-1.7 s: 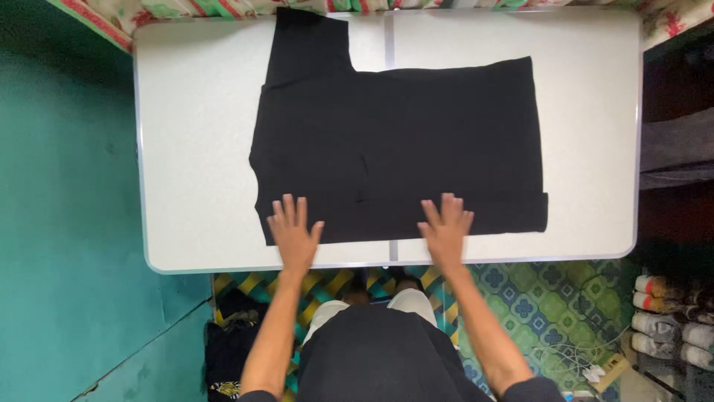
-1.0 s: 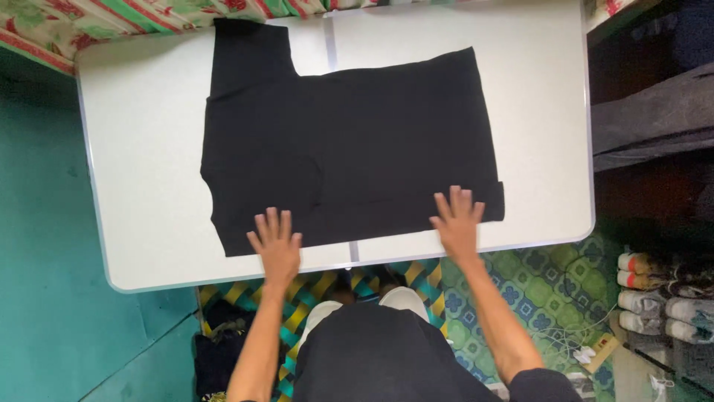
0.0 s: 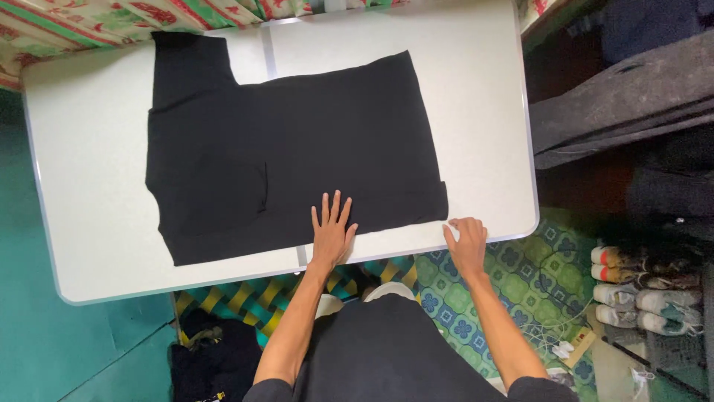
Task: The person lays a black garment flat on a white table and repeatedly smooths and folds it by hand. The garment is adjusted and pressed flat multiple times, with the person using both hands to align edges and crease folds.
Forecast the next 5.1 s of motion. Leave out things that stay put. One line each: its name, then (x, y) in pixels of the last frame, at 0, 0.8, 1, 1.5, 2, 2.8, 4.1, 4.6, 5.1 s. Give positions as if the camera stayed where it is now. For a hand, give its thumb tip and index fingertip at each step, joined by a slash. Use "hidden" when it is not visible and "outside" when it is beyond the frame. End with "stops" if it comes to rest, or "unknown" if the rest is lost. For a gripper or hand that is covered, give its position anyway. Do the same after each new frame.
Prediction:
left hand: (356, 224)/(351, 199) (366, 226)/(357, 197) (374, 220)/(370, 196) (379, 221)/(372, 194) (378, 221)/(371, 192) (343, 217)/(336, 192) (248, 242)/(232, 220) (182, 254)/(155, 240) (187, 248)/(160, 232)
right hand: (440, 226)/(448, 223) (458, 219)/(460, 217) (461, 217)/(460, 202) (401, 207)/(428, 184) (374, 216)/(378, 189) (428, 203)/(439, 177) (318, 219)/(313, 194) (270, 226)/(256, 208) (205, 220)/(196, 195)

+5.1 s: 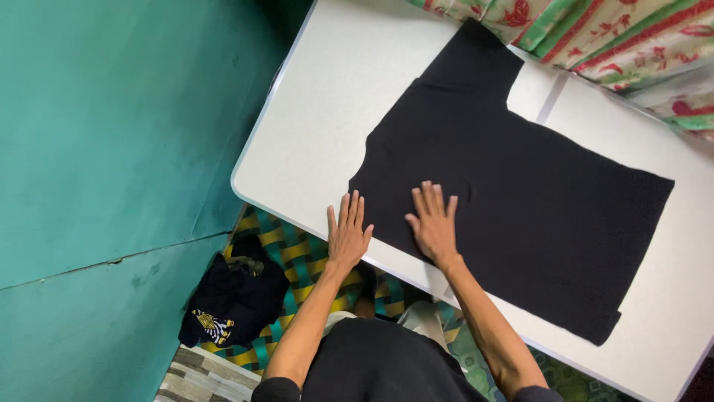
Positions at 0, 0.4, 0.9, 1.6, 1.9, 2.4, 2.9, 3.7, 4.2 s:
left hand: (372, 225)/(362, 198) (378, 222)/(361, 195) (375, 226)/(356, 198) (373, 220)/(355, 194) (374, 209)/(365, 183) (374, 208)/(364, 182) (375, 212)/(364, 186) (376, 214)/(362, 191) (374, 213)/(365, 193)
right hand: (407, 216)/(415, 189) (378, 204)/(374, 179) (378, 210)/(371, 183) (406, 174)/(409, 148) (384, 199)/(377, 176) (400, 186)/(396, 160) (392, 195)/(386, 168) (400, 179)/(407, 151) (420, 182)/(428, 154)

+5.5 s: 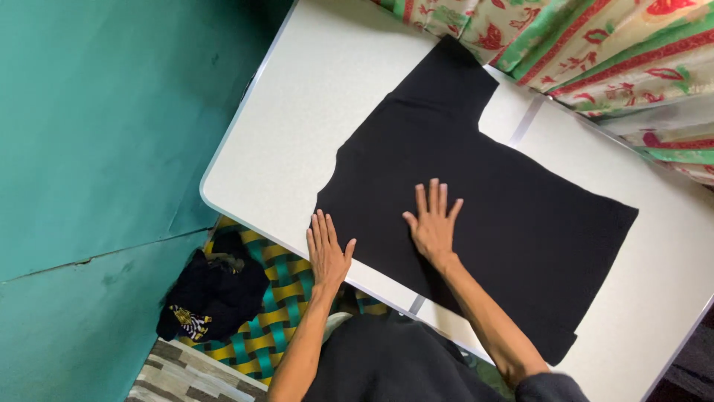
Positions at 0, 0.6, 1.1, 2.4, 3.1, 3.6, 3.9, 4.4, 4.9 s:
left hand: (354, 239)/(328, 215) (354, 240)/(327, 216) (352, 242)/(325, 218) (379, 260)/(386, 237) (438, 300)/(446, 285) (467, 314)/(474, 289) (481, 323)/(488, 295) (520, 345)/(532, 322) (530, 351)/(544, 329)
right hand: (405, 214)/(419, 186) (376, 202)/(376, 169) (398, 219)/(408, 191) (429, 291)/(442, 271) (470, 319)/(482, 299) (533, 340)/(563, 329) (518, 337)/(540, 318) (518, 337)/(536, 318) (537, 348)/(556, 331)

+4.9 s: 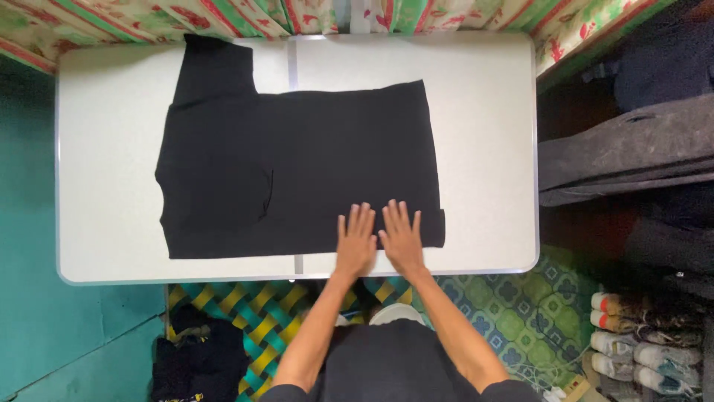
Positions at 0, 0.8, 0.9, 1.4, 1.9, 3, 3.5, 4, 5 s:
left hand: (375, 237)/(374, 211) (337, 231)/(329, 207) (305, 232)/(294, 209) (336, 233)/(329, 208) (352, 236)/(345, 209) (347, 225)/(328, 203) (371, 232)/(362, 203) (375, 239)/(372, 213) (247, 245)/(229, 222)
right hand: (379, 231)/(383, 207) (395, 224)/(402, 199) (416, 220)/(429, 195) (374, 228)/(377, 203) (353, 226)/(357, 201) (421, 220)/(437, 198) (403, 218)/(419, 195) (378, 233)/(380, 209) (304, 235)/(306, 209)

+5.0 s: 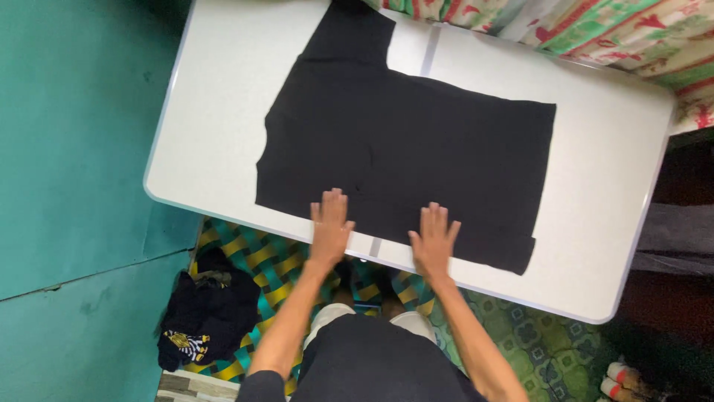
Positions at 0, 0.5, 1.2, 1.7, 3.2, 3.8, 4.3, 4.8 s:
left hand: (352, 223)/(344, 195) (297, 207)/(286, 182) (298, 194)/(287, 167) (282, 194)/(259, 169) (274, 201)/(249, 176) (299, 175)/(282, 150) (296, 174)/(282, 151) (292, 176)/(277, 153)
right hand: (410, 231)/(423, 207) (372, 219)/(375, 195) (328, 213)/(331, 188) (329, 199)/(327, 173) (318, 128)/(317, 101) (315, 136)/(309, 114) (318, 131)/(321, 102) (331, 145)/(335, 118)

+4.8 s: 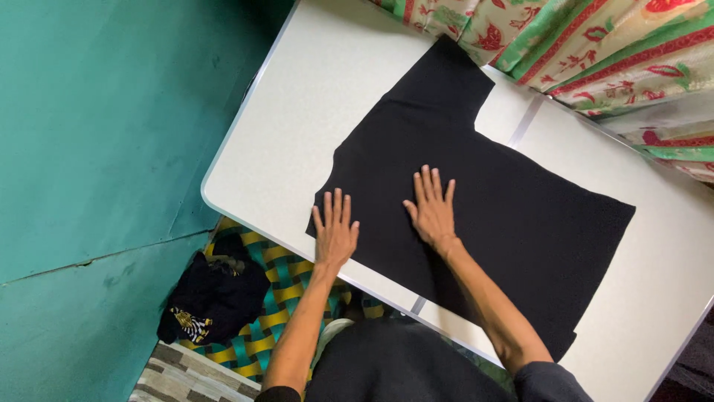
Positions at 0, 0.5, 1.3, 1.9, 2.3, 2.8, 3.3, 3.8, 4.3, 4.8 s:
black T-shirt: (460, 213) (460, 213) (460, 213) (460, 213) (460, 213) (460, 213) (460, 213) (469, 228) (481, 238) (495, 244)
left hand: (357, 222)/(348, 197) (348, 231)/(348, 205) (392, 261)/(396, 232) (375, 252)/(370, 223) (443, 290)/(453, 266) (488, 321)/(491, 292) (500, 327)/(504, 298) (510, 342)/(515, 314) (508, 346)/(510, 312) (516, 346)/(521, 319)
right hand: (404, 201)/(414, 174) (378, 228)/(378, 205) (422, 287)/(432, 266) (455, 303)/(465, 282) (505, 323)/(528, 308) (568, 361)/(594, 351) (547, 359)/(565, 340) (566, 387)/(574, 385) (592, 390)/(594, 393) (585, 386)/(596, 382)

